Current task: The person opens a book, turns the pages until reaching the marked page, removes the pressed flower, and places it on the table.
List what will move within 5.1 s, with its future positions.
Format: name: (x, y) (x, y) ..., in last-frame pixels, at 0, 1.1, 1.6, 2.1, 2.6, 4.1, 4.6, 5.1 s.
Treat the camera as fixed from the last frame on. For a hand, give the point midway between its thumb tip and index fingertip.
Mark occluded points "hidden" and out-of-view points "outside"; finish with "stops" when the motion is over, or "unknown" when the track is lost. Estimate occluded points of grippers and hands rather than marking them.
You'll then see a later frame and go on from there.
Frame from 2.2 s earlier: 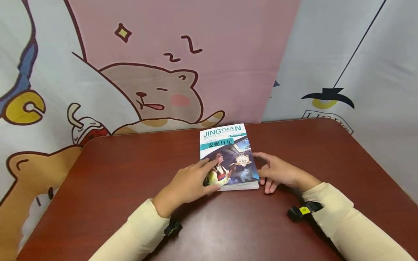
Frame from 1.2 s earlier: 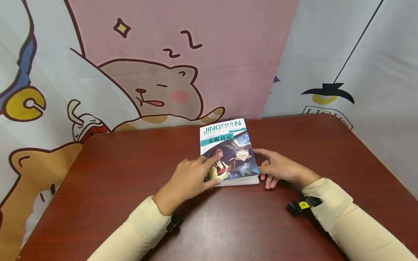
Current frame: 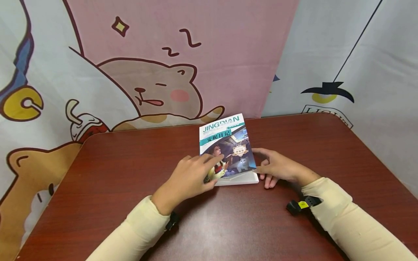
paperback book with teal and white cover: (226, 148) (226, 150) (227, 151) (226, 151) (224, 151) (208, 154) stops
left hand: (226, 168) (225, 158) (223, 155) (223, 159) (220, 162) (195, 168) (205, 170) (225, 174)

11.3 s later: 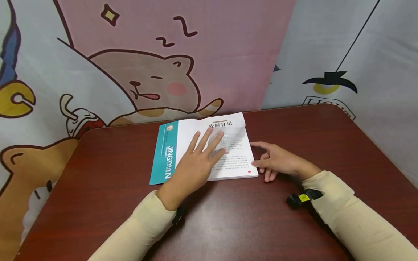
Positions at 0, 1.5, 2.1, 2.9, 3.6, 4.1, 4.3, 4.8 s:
left hand: (221, 155) (214, 159) (211, 159) (219, 162) (226, 169) stops

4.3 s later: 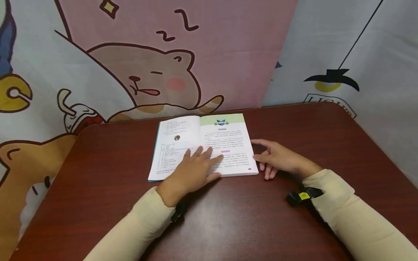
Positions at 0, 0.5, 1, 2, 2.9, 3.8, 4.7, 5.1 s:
left hand: (226, 166) (226, 165) (225, 166) (225, 166) (226, 169) (226, 167) (228, 153) (228, 149)

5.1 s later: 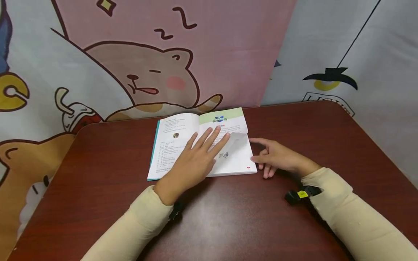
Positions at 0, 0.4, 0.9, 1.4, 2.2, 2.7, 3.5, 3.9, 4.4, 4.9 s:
left hand: (226, 148) (226, 148) (222, 153) (218, 151) (220, 146) (219, 148) (217, 147) (219, 149) (215, 153) (214, 155)

